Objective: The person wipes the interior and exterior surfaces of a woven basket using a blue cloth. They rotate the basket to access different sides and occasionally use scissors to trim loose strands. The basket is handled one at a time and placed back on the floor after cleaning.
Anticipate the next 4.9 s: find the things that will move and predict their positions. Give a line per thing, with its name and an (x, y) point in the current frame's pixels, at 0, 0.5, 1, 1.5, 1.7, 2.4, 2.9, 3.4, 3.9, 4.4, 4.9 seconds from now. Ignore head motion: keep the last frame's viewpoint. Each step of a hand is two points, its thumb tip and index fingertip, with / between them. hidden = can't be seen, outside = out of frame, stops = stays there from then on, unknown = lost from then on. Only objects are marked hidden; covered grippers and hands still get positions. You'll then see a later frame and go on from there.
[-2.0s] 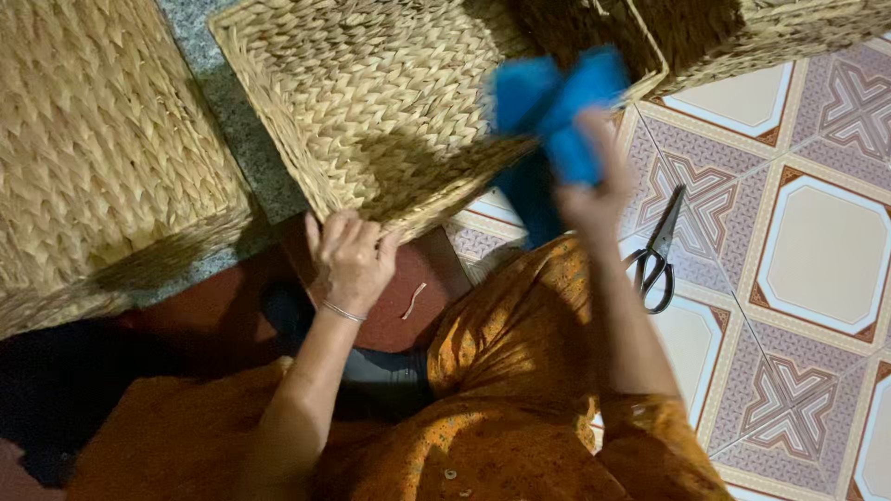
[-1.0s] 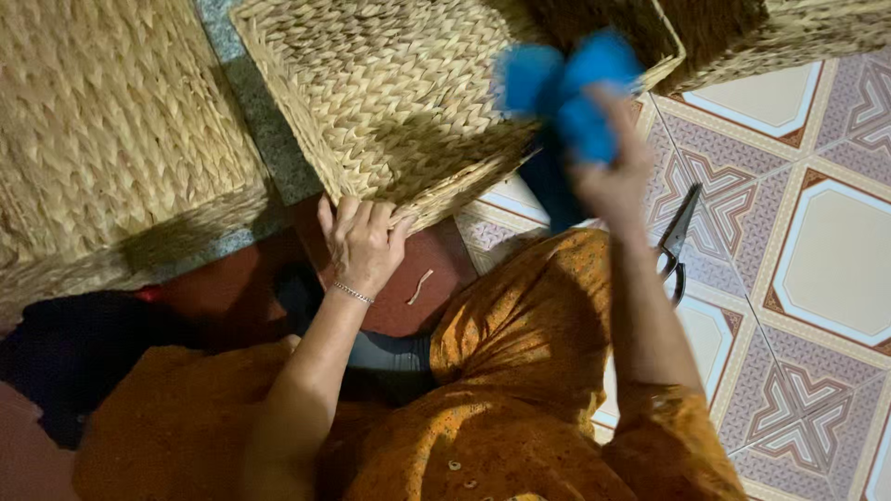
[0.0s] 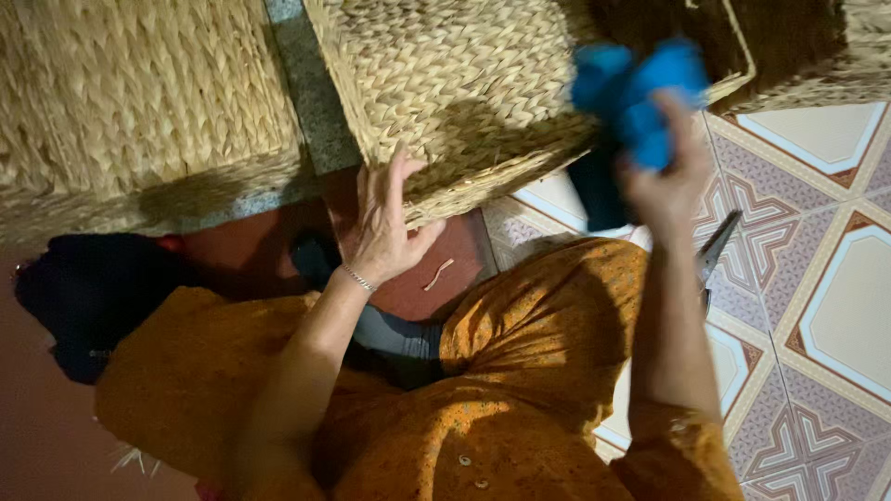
blue cloth: (633, 111) (528, 154) (580, 155) (603, 127) (501, 161) (679, 106) (441, 189) (660, 135) (594, 160) (575, 169) (575, 169)
rectangular woven basket: (515, 81) (529, 82) (517, 57) (520, 42) (519, 43) (525, 64) (532, 74) (452, 97) (442, 103) (442, 103) (439, 114)
left hand: (441, 219)/(399, 144) (431, 206)/(403, 148) (445, 201)/(411, 158) (462, 191)/(462, 193) (460, 189)/(457, 174) (350, 169)/(366, 71) (346, 147)/(341, 89) (436, 221)/(395, 190) (512, 183)/(512, 181) (542, 173)/(539, 173) (553, 173)/(546, 175)
right hand: (638, 153)/(655, 104) (516, 182)/(517, 140) (592, 192)/(605, 129) (595, 144)/(602, 103) (484, 191)/(488, 150) (678, 126)/(702, 66) (423, 250)/(425, 197) (651, 170)/(688, 116) (600, 169)/(625, 137) (581, 174)/(603, 139) (579, 174)/(600, 139)

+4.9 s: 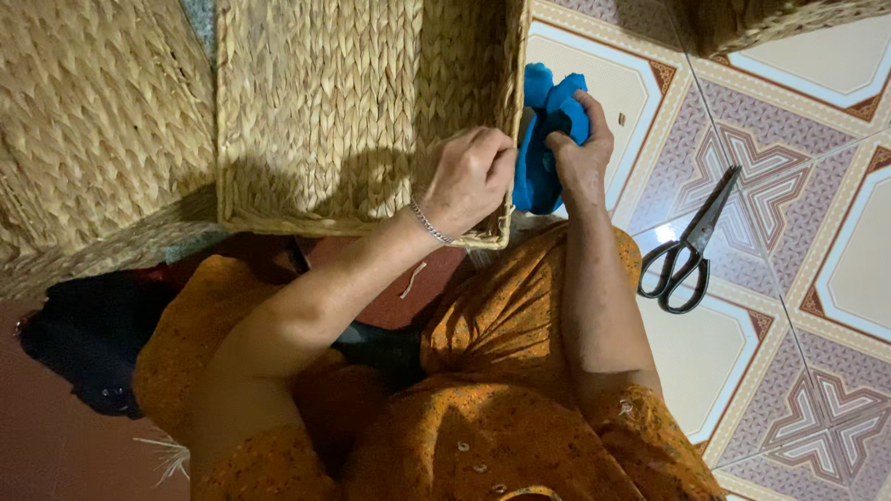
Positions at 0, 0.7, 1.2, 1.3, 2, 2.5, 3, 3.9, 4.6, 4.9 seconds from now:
blue cloth: (548, 135) (543, 137) (542, 136) (543, 135) (572, 128) (648, 171) (556, 112) (487, 148) (587, 93) (408, 193)
rectangular woven basket: (369, 109) (365, 121) (365, 121) (365, 121) (372, 127) (408, 100) (439, 54) (444, 48) (435, 58) (444, 65)
left hand: (512, 152)/(503, 156) (495, 183)/(478, 185) (489, 210)/(486, 205) (488, 209)/(485, 201) (339, 238)/(322, 158) (373, 207)/(329, 206) (430, 222)/(407, 170) (427, 208)/(355, 130) (425, 214)/(356, 131) (411, 197)/(352, 134)
right hand: (553, 141)/(572, 96) (550, 137)/(570, 93) (550, 135)/(568, 91) (550, 136)/(569, 92) (581, 134)/(608, 89) (636, 207)/(704, 166) (560, 143)/(567, 94) (486, 176)/(479, 131) (585, 126)/(594, 58) (416, 237)/(396, 196)

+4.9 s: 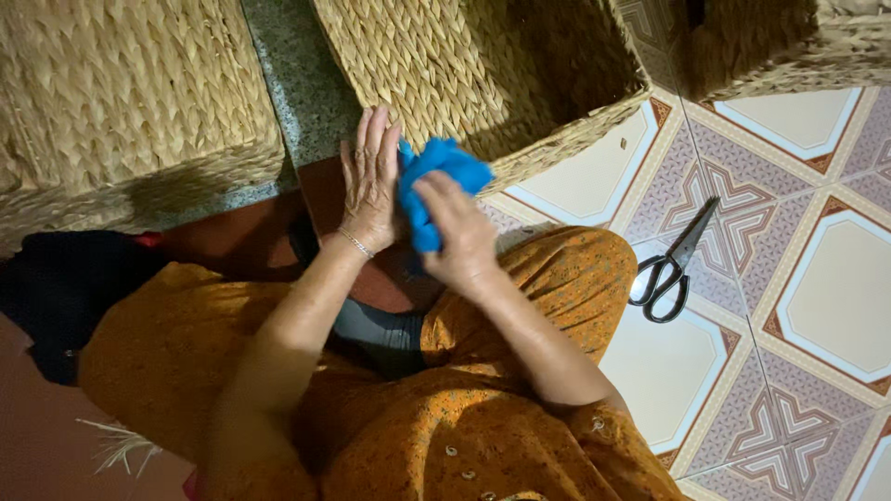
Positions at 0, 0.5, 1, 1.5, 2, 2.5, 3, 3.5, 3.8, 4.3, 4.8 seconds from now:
blue cloth: (437, 181) (607, 111) (433, 187) (680, 141) (715, 224) (667, 151) (446, 157) (668, 130) (520, 150) (460, 192) (560, 144)
rectangular woven basket: (480, 77) (481, 61) (471, 47) (578, 47) (562, 79) (505, 74) (499, 72) (494, 84) (503, 88) (507, 72) (516, 72)
left hand: (431, 191)/(395, 121) (354, 217)/(352, 153) (356, 180)/(348, 150) (342, 110)/(329, 64) (387, 79)/(375, 10) (405, 133)/(379, 120) (402, 175)/(396, 163) (364, 126)/(325, 70) (336, 111)/(307, 77) stops
right hand: (436, 224)/(428, 180) (599, 141)/(621, 79) (434, 228)/(425, 172) (700, 162)/(711, 129) (730, 234)/(789, 203) (673, 182)/(699, 130) (448, 211)/(442, 155) (645, 161)/(694, 97) (512, 183)/(517, 134) (491, 223)/(496, 150) (557, 164)/(572, 118)

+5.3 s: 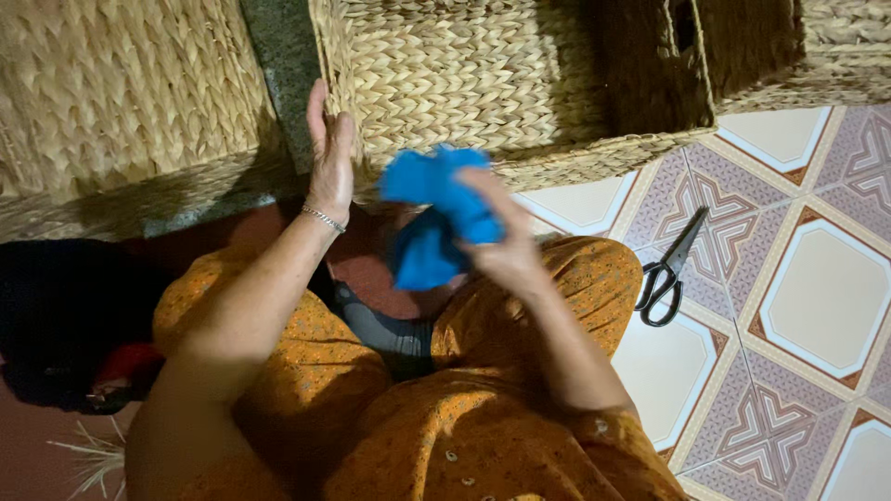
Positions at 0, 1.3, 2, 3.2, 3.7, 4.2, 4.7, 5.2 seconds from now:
blue cloth: (439, 209) (762, 39) (447, 46) (336, 38) outside (355, 44) outside (387, 85)
rectangular woven basket: (512, 86) (530, 51) (509, 4) outside (523, 9) outside (498, 9) outside
left hand: (345, 118)/(321, 81) (330, 99)/(322, 108) (325, 67)/(295, 49) (346, 82)/(328, 47) (326, 74)/(314, 54) (300, 60)/(307, 33) (298, 38)/(303, 10) (292, 38)/(302, 24)
right hand: (468, 238)/(470, 178) (739, 49)/outside (381, 91)/(402, 19) (361, 101)/(312, 29) outside (373, 111)/(326, 49) (698, 3)/outside (393, 143)/(380, 93)

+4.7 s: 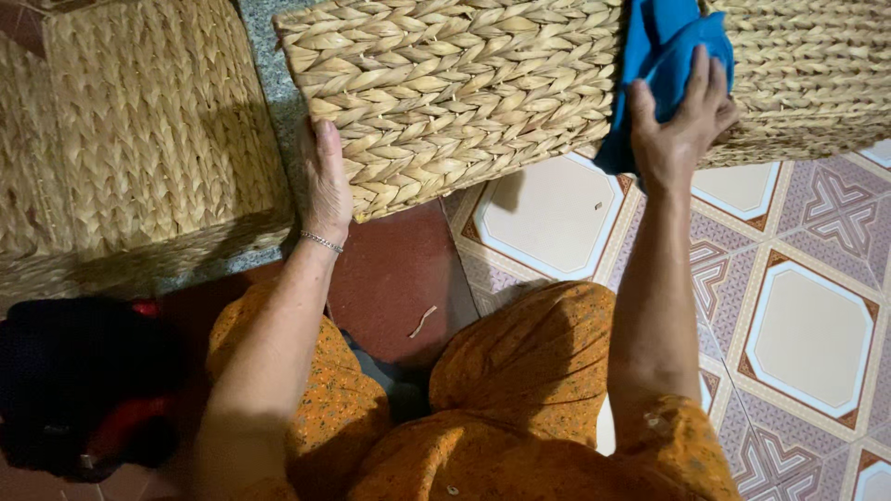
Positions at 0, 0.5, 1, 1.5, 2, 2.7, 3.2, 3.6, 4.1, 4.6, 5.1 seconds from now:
blue cloth: (668, 70) (391, 156) (669, 48) (423, 82) (611, 28) (326, 96) (668, 38) (418, 107) (599, 83) (489, 99) (681, 96)
rectangular woven basket: (480, 97) (490, 85) (490, 89) (494, 83) (502, 102) (506, 70) (512, 77) (502, 69) (488, 81) (480, 77) (480, 74)
left hand: (320, 122)/(323, 101) (314, 122)/(320, 111) (327, 132)/(317, 113) (323, 135)/(318, 111) (338, 156)/(328, 132) (404, 189)/(364, 123) (404, 183)/(356, 125) (341, 147)/(342, 117) (319, 143)/(323, 128) (351, 149)/(325, 114) (338, 132)/(281, 105)
right hand: (640, 89)/(698, 47) (396, 202)/(386, 162) (646, 61)/(693, 3) (438, 127)/(405, 73) (618, 62)/outside (355, 151)/(304, 107) (674, 61)/(690, 7) (445, 154)/(416, 113) (617, 120)/(631, 71) (502, 146)/(481, 106) (683, 102)/(720, 55)

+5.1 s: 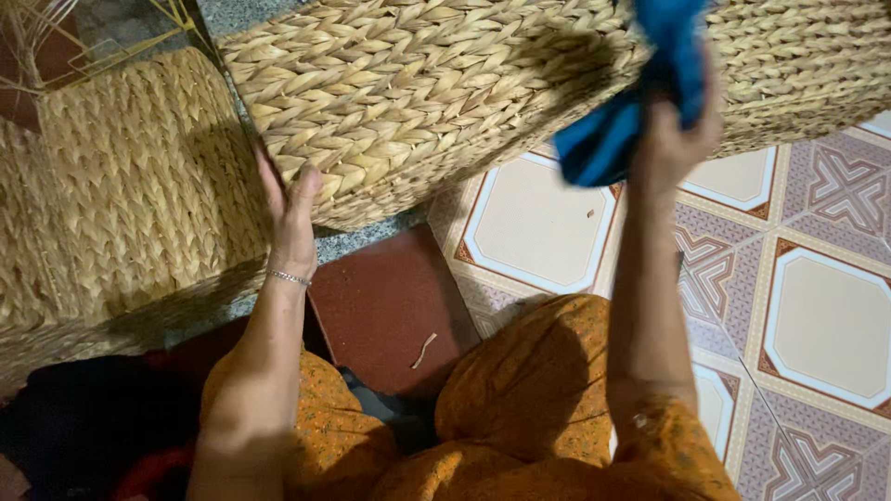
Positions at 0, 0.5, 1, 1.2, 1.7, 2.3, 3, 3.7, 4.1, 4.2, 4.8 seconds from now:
blue cloth: (647, 90) (622, 77) (664, 100) (626, 82) (355, 241) (623, 132) (505, 178) (364, 251) (514, 135) (620, 78) (331, 170)
rectangular woven basket: (445, 95) (434, 94) (468, 149) (454, 160) (454, 148) (441, 161) (450, 163) (460, 150) (458, 147) (456, 143) (468, 129)
left hand: (309, 170)/(256, 150) (352, 205)/(288, 166) (305, 186)/(249, 140) (292, 151)/(255, 114) (263, 119)/(240, 89) (266, 114)/(247, 84) (252, 115)/(246, 84) (243, 116)/(238, 83) (249, 121)/(242, 83) (253, 122)/(248, 85) (243, 115)/(249, 80)
right hand: (652, 95)/(680, 45) (631, 69)/(663, 18) (678, 69)/(724, 11) (631, 57)/(674, 11) (361, 277)/(336, 249) (585, 168)/(633, 131) (525, 214)/(531, 183) (395, 276)/(360, 263) (540, 175)/(554, 139) (596, 110)/(640, 70) (343, 228)/(316, 194)

